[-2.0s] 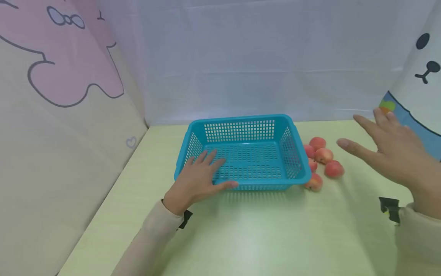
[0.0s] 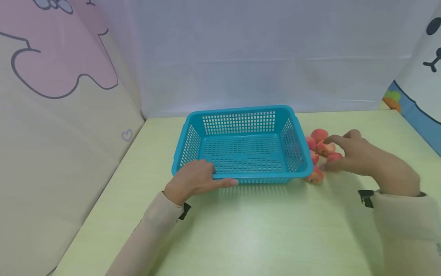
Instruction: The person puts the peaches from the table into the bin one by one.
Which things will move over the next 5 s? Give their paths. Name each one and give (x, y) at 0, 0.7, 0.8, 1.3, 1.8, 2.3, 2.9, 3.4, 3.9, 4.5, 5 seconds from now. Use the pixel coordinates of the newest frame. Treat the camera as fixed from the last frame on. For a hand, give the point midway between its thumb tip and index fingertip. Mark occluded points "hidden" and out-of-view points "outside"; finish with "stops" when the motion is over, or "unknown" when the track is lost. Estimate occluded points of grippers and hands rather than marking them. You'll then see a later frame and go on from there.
small red peach: (316, 176) (316, 176) (316, 176) (316, 175) (317, 175) (318, 174) (324, 166) (326, 150) (314, 148) (282, 143) (245, 133)
right hand: (321, 155) (309, 173) (307, 173) (303, 177) (302, 179) (304, 175) (313, 165) (312, 148) (304, 149) (273, 149) (236, 139)

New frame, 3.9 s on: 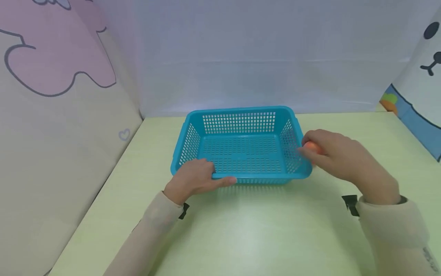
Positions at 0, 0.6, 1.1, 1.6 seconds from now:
small red peach: (313, 150) (281, 144) (244, 133) (223, 122)
right hand: (302, 150) (272, 150) (236, 138) (213, 128)

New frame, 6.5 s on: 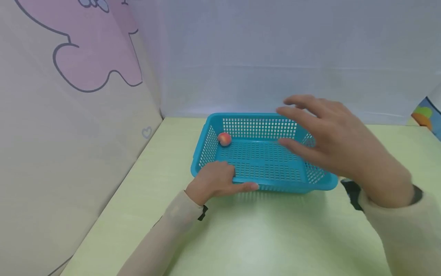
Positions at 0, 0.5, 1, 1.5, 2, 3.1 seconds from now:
right hand: (276, 127) (364, 119) (376, 120) (365, 131) (355, 146) (350, 174)

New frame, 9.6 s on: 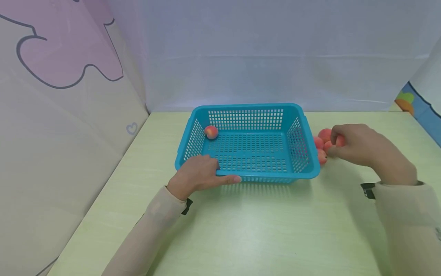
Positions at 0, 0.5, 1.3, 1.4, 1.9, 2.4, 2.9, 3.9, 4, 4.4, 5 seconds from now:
small red peach: (342, 143) (335, 143) (323, 147) (323, 147) (317, 149) (309, 144) (274, 123) (234, 114) (232, 116) (228, 117) (226, 123)
right hand: (329, 149) (322, 148) (313, 151) (312, 151) (306, 152) (299, 148) (268, 126) (226, 120) (225, 121) (222, 123) (220, 130)

